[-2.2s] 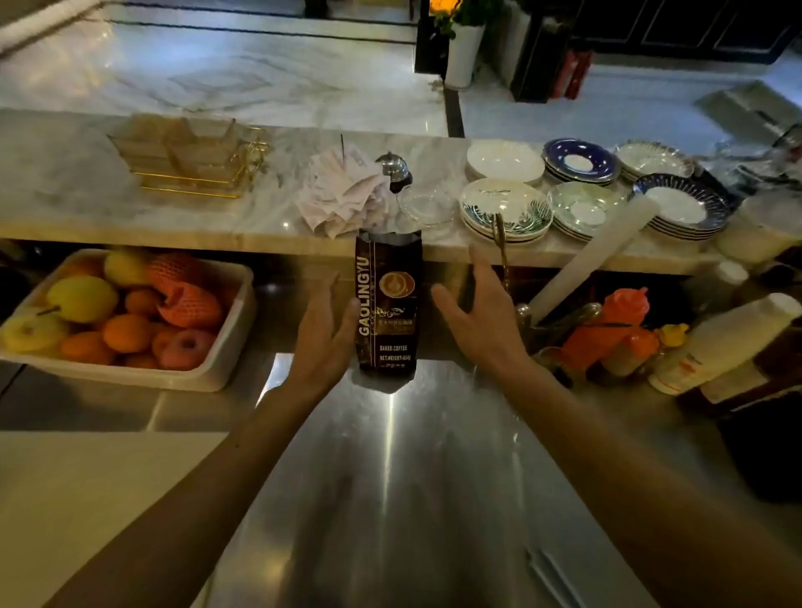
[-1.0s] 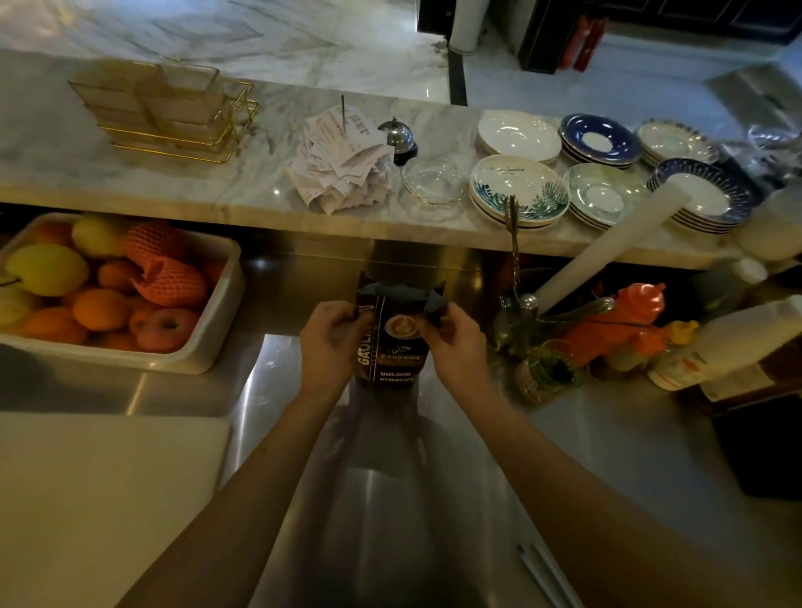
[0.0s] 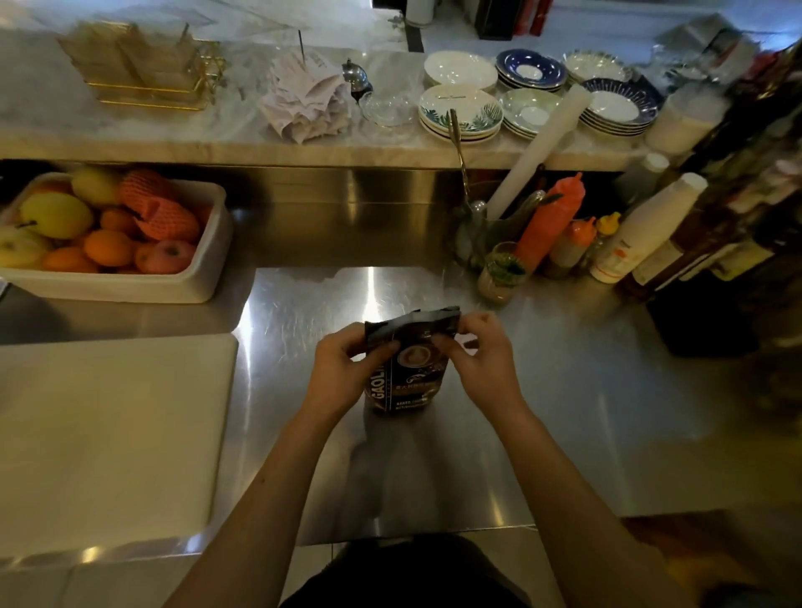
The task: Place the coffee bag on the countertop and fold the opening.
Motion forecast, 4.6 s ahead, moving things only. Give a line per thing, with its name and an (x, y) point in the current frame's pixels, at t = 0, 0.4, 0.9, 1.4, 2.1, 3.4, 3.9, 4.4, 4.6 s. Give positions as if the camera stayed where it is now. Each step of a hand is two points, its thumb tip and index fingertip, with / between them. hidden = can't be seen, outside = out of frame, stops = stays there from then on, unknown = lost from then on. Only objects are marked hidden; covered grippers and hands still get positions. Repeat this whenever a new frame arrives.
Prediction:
black coffee bag: (409, 362) (437, 359) (424, 364) (414, 358) (415, 348) (411, 364) stops
left hand: (392, 344)/(394, 329) (421, 308)/(416, 310) (399, 300)/(402, 324) (378, 296)/(387, 330) (389, 292)/(407, 297) (372, 317)/(399, 316) (401, 326)/(400, 311) (400, 324)/(403, 321) (408, 324)/(408, 321)
right hand: (438, 334)/(443, 333) (446, 311)/(455, 303) (447, 298)/(445, 310) (455, 289)/(442, 313) (438, 293)/(433, 301) (455, 333)/(447, 329) (411, 319)/(407, 315) (422, 317)/(421, 324) (424, 319)/(423, 327)

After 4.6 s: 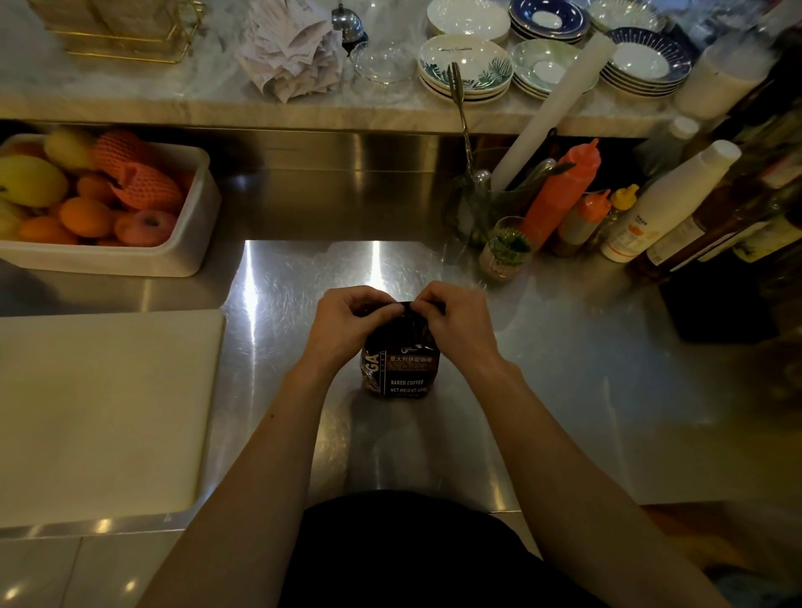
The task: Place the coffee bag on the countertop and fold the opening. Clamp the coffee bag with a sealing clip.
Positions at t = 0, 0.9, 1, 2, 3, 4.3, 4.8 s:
light blue sealing clip: hidden hidden hidden hidden hidden (515, 353) (433, 321)
left hand: (397, 307)/(397, 304) (382, 318)/(384, 305) (385, 328)/(385, 311) (395, 322)/(396, 315) (391, 338)/(394, 321) stops
right hand: (415, 301)/(413, 310) (439, 325)/(439, 321) (439, 325)/(439, 323) (439, 331)/(437, 322) (442, 342)/(450, 340) (514, 364)/(515, 361) (451, 325)/(452, 319)

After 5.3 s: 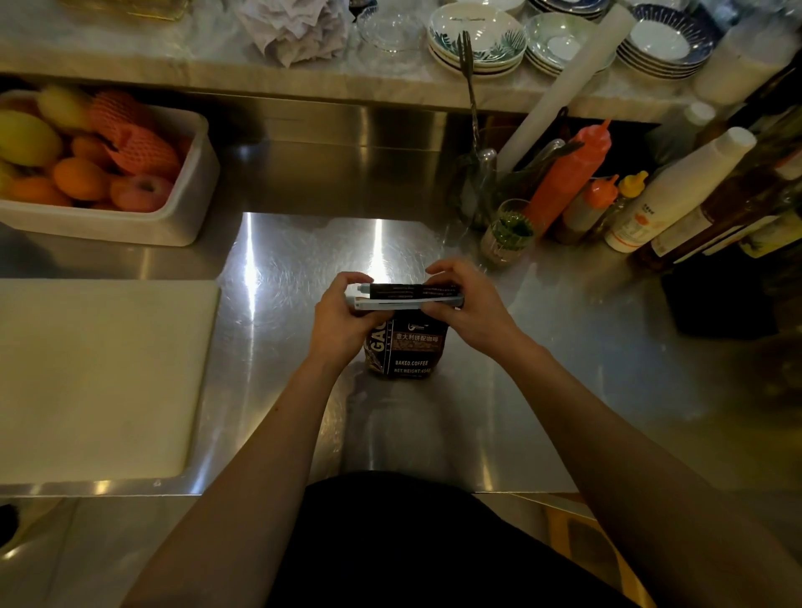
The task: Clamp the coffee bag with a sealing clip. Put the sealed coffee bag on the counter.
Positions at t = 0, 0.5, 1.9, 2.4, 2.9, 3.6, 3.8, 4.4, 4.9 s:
black coffee bag: (406, 335) (406, 334) (408, 335) (410, 338) (415, 337) (413, 341) (418, 340) (539, 338) (620, 421)
light blue sealing clip: (405, 300) (404, 295) (405, 298) (411, 303) (415, 305) (416, 308) (423, 310) (545, 307) (646, 391)
left hand: (393, 309)/(373, 287) (391, 312)/(377, 295) (380, 299)/(371, 300) (388, 302)/(382, 296) (386, 301)/(386, 304) (373, 299)/(378, 298) (382, 295)/(390, 295) (502, 283)/(508, 288) (595, 339)/(600, 344)
right hand: (423, 306)/(428, 274) (421, 302)/(434, 278) (439, 300)/(441, 288) (445, 307)/(445, 297) (462, 308)/(457, 303) (467, 313)/(465, 306) (477, 317)/(474, 309) (606, 324)/(603, 309) (724, 447)/(725, 428)

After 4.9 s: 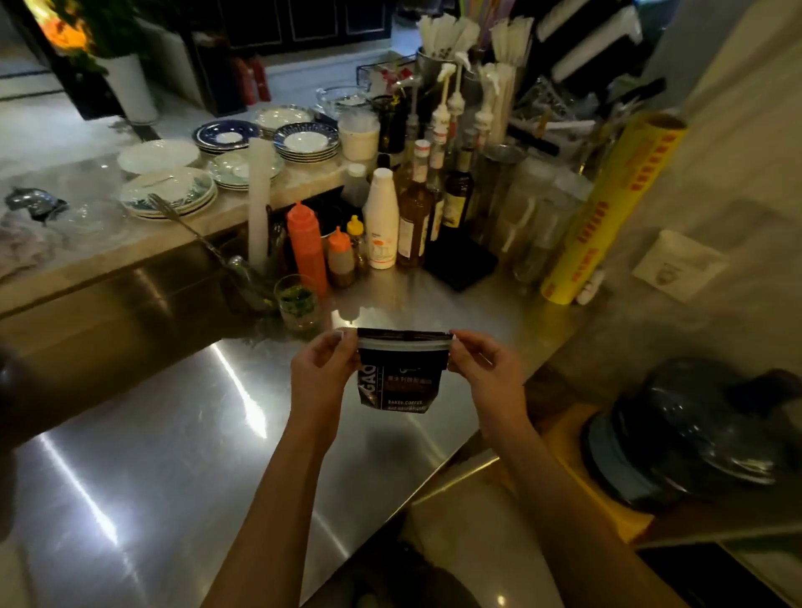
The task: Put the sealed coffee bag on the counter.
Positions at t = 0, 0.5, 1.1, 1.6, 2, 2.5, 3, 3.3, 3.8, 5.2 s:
black coffee bag: (401, 372) (567, 443) outside hidden hidden hidden hidden hidden hidden hidden
light blue sealing clip: (400, 343) (575, 410) outside hidden hidden hidden hidden hidden hidden hidden
left hand: (350, 335)/(360, 335) (533, 376)/(540, 387) outside unknown
right hand: (454, 344)/(448, 333) (654, 446)/(654, 434) outside unknown

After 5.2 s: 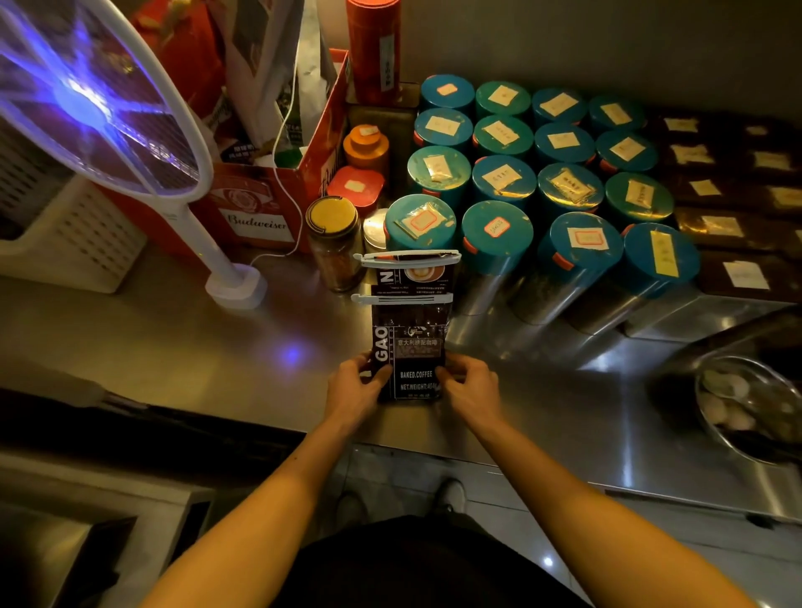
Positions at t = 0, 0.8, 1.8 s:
left hand: (390, 365)/(380, 351) (394, 371)/(380, 347) (385, 388)/(380, 364)
right hand: (440, 369)/(437, 353) (446, 376)/(452, 351) (441, 396)/(450, 374)

